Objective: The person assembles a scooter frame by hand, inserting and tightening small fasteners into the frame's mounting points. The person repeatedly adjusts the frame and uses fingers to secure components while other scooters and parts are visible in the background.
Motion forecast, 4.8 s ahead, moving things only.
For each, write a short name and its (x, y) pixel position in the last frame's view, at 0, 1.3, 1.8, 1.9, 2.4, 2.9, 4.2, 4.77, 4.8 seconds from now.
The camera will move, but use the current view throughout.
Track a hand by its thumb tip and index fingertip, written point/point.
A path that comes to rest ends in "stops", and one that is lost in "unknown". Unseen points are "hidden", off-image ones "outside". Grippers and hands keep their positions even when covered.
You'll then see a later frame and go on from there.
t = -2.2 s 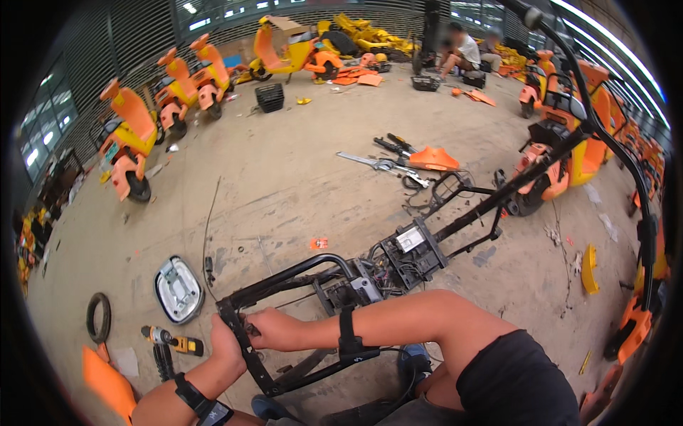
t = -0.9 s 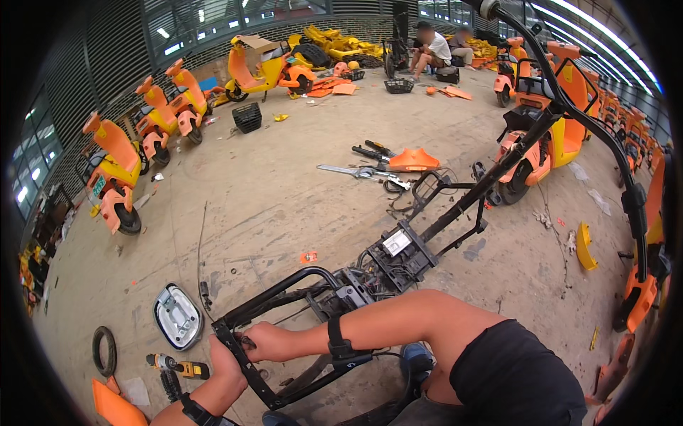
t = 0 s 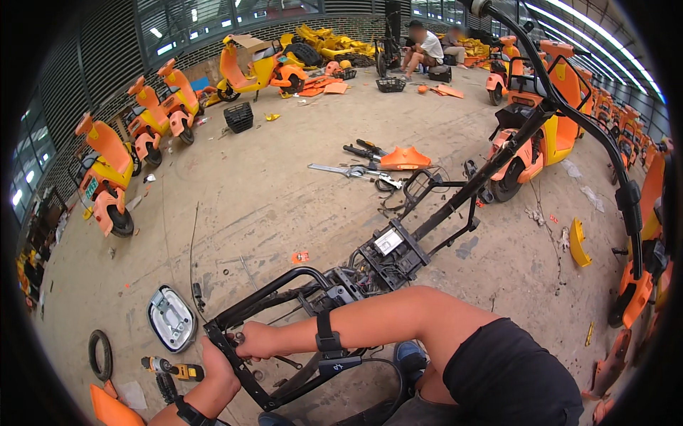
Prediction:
small black-handled screwdriver: (237, 339) (244, 346) (248, 344) (248, 343) (252, 341) hidden (245, 340) hidden hidden
right hand: (236, 353)/(249, 358) (251, 358)/(250, 350) (254, 361)/(246, 349) (255, 359)/(248, 348) (247, 355)/(250, 347) (255, 358)/(250, 349) (245, 354)/(253, 356) (251, 359)/(246, 348) (253, 358)/(247, 348)

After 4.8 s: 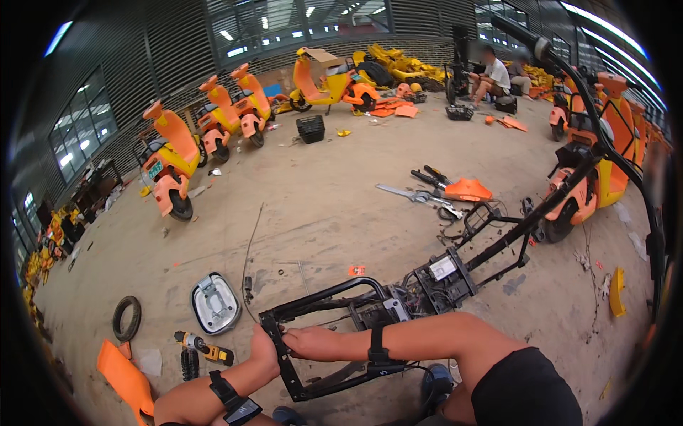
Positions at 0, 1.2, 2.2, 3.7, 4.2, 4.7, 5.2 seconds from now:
small black-handled screwdriver: hidden hidden hidden (289, 339) (297, 339) (303, 330) (293, 335)
left hand: (257, 322)/(283, 328) (254, 322)/(280, 329) (254, 321)/(279, 329) (255, 324)/(279, 330) (264, 323)/(287, 327) (273, 323)/(292, 327) (258, 323)/(283, 330)
right hand: (293, 353)/(290, 342) (292, 353)/(291, 344) (286, 353)/(288, 344) (283, 348)/(290, 348) (291, 346)/(294, 342) (296, 341)/(304, 349) (287, 345)/(299, 352)

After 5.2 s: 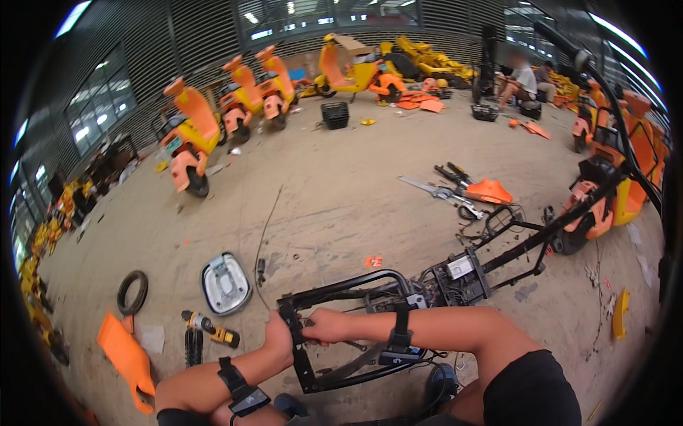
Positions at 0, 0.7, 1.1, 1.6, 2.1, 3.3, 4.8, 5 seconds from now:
right hand: (301, 333)/(313, 341) (302, 339)/(305, 334) (308, 342)/(309, 332) (301, 335)/(306, 331) (306, 341)/(306, 330) (296, 334)/(299, 328) (296, 333)/(303, 332) (296, 336)/(303, 339)

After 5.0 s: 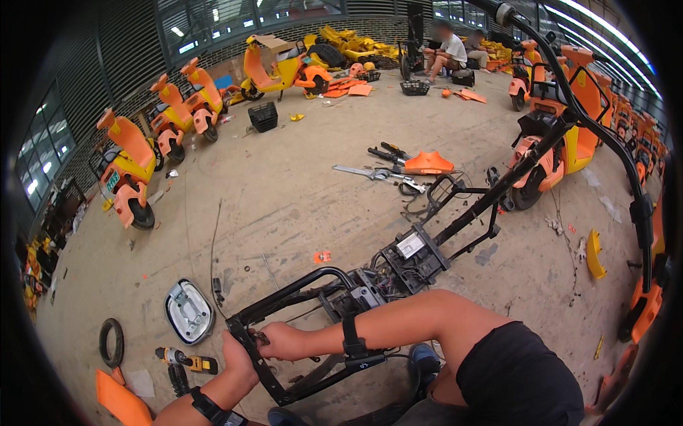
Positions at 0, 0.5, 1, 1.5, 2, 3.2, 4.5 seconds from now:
small black-handled screwdriver: (261, 338) (264, 336) (264, 339) (271, 332) (286, 315) (274, 334) (275, 319)
right hand: (259, 351)/(266, 352) (263, 350)/(270, 352) (261, 350)/(270, 350) (260, 342)/(273, 345) (277, 326)/(270, 319) (259, 330)/(284, 338) (270, 328)/(277, 329)

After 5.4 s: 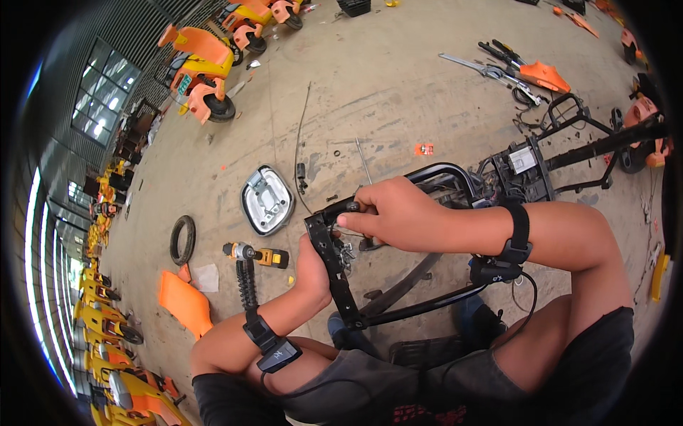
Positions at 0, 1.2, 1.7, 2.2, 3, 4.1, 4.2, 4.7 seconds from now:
small black-handled screwdriver: (353, 208) (342, 238) (347, 258) (351, 278) (367, 253) (361, 242) (361, 244) (362, 235)
left hand: (311, 231)/(336, 235) (311, 233)/(340, 236) (308, 233)/(334, 243) (311, 232)/(340, 236) (314, 230)/(343, 235) (322, 224)/(354, 231) stops
right hand: (348, 221)/(370, 228) (338, 220)/(341, 234) (314, 213)/(318, 223) (364, 305)/(354, 296) (361, 262)/(372, 253) (353, 257)/(364, 251) (354, 257)/(363, 250) (354, 246)/(356, 249)

